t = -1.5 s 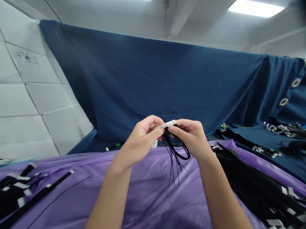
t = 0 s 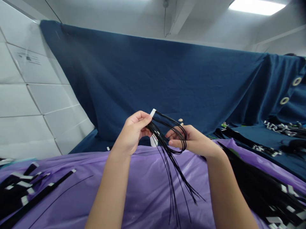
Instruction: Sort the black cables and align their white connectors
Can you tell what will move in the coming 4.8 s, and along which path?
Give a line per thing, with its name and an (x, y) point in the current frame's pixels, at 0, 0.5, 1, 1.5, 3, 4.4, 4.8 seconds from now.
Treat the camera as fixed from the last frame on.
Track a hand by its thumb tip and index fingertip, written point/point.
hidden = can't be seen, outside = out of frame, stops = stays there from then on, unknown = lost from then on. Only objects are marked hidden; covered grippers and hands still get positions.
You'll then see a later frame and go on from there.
black cable bundle with white connectors: (165, 140) (164, 138) (168, 141) (176, 138) (170, 130) (168, 138) (169, 134)
left hand: (154, 116)/(150, 121) (152, 115)/(150, 119) (158, 120)/(156, 123) (159, 117)/(159, 119) (162, 117)/(159, 121) (162, 118)/(159, 123) (158, 114)/(155, 119)
right hand: (167, 145)/(167, 140) (176, 128)/(179, 134) (183, 115)/(182, 118) (186, 111)/(188, 115) (168, 138)/(176, 149) (164, 135)/(170, 141) (165, 128)/(168, 134)

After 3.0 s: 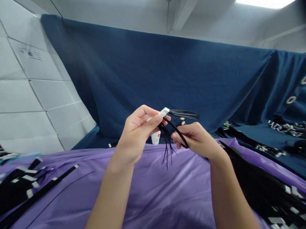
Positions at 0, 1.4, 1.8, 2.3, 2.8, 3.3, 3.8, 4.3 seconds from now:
black cable bundle with white connectors: (172, 127) (170, 136) (171, 131) (172, 130) (168, 130) (168, 128) (164, 124) (163, 124)
left hand: (164, 114)/(161, 118) (164, 115)/(161, 120) (160, 111)/(157, 116) (157, 110)/(155, 116) (156, 110)/(152, 114) (155, 109)/(151, 114) (151, 107)/(147, 112) (150, 107)/(147, 112)
right hand: (170, 136)/(178, 147) (166, 132)/(171, 139) (167, 126)/(170, 132) (169, 142)/(170, 133) (172, 138)/(177, 118) (177, 121)/(180, 115) (171, 128)/(177, 124) (176, 125)/(183, 118)

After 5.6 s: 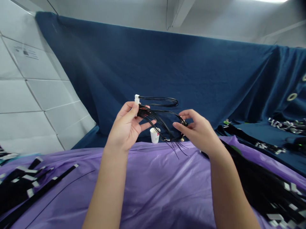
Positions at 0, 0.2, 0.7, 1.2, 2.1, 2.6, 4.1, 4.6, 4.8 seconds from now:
black cable bundle with white connectors: (157, 118) (155, 117) (155, 118) (158, 120) (169, 140) (170, 139) (168, 142) (167, 140) (166, 140)
left hand: (139, 103)/(138, 109) (137, 103)/(136, 108) (135, 104)/(137, 107) (137, 105)/(139, 106) (156, 113)/(153, 116) (160, 114)/(158, 117) (163, 117)/(160, 121) (161, 115)/(159, 121) (160, 114)/(158, 120)
right hand: (175, 123)/(179, 117) (176, 132)/(172, 126) (169, 139)/(166, 142) (173, 133)/(168, 134) (167, 127)/(164, 129) (163, 128)/(161, 129) (211, 99)/(196, 104) (246, 96)/(234, 99) (202, 111)/(203, 115)

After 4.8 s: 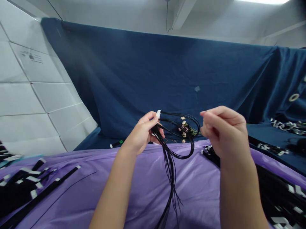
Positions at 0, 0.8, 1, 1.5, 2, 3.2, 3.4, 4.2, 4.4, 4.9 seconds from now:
black cable bundle with white connectors: (168, 141) (169, 145) (169, 145) (170, 145) (171, 146) (176, 150) (176, 150) (175, 150) (175, 150) (175, 143)
left hand: (162, 116)/(159, 122) (164, 117)/(162, 123) (165, 117)/(162, 123) (166, 117)/(163, 122) (168, 118)/(166, 124) (172, 116)/(173, 132) (172, 116)/(173, 133) (173, 118)/(174, 134) (174, 118)/(173, 134) (167, 113)/(170, 129)
right hand: (204, 113)/(204, 116) (180, 124)/(180, 129) (181, 125)/(181, 128) (179, 125)/(179, 130) (181, 123)/(182, 128) (178, 123)/(178, 128) (178, 123)/(178, 128) (178, 122)/(181, 131) (179, 122)/(180, 131) (184, 124)/(180, 118)

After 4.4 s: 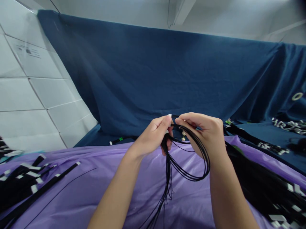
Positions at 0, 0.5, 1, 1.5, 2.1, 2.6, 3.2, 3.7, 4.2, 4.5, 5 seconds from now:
black cable bundle with white connectors: (174, 148) (174, 141) (173, 134) (172, 131) (170, 133) (171, 135) (171, 139) (171, 139) (171, 140) (171, 142) (172, 147)
left hand: (173, 115)/(173, 131) (167, 110)/(169, 126) (156, 104)/(161, 118) (153, 105)/(161, 117) (155, 104)/(161, 118) (159, 106)/(164, 119) (163, 106)/(165, 121) (163, 106)/(167, 121) (165, 108)/(167, 121) (167, 110)/(170, 126) (170, 115)/(173, 132)
right hand: (178, 119)/(180, 128) (183, 121)/(180, 115) (169, 134)/(172, 143) (172, 129)/(174, 138) (215, 105)/(201, 103) (246, 92)/(231, 87) (187, 122)/(189, 127) (189, 122)/(191, 129) (189, 124)/(193, 128) (185, 120)/(185, 121) (179, 122)/(180, 126)

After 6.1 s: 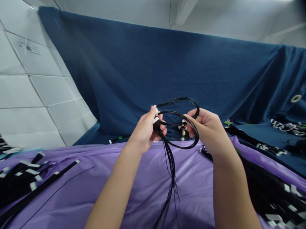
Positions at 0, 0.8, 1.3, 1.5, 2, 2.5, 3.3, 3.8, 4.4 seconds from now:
black cable bundle with white connectors: (170, 132) (174, 124) (175, 123) (175, 125) (173, 128) (171, 130) (172, 138) (172, 139) (172, 141)
left hand: (157, 104)/(162, 119) (147, 99)/(159, 111) (148, 98)/(163, 112) (150, 98)/(164, 111) (152, 100)/(162, 114) (156, 101)/(162, 116) (168, 109)/(169, 124) stops
right hand: (183, 115)/(186, 119) (170, 124)/(171, 129) (168, 127)/(163, 128) (170, 129)/(165, 126) (176, 120)/(176, 123) (222, 97)/(208, 100) (190, 123)/(190, 125) (190, 122)/(190, 122) (188, 121)/(187, 123)

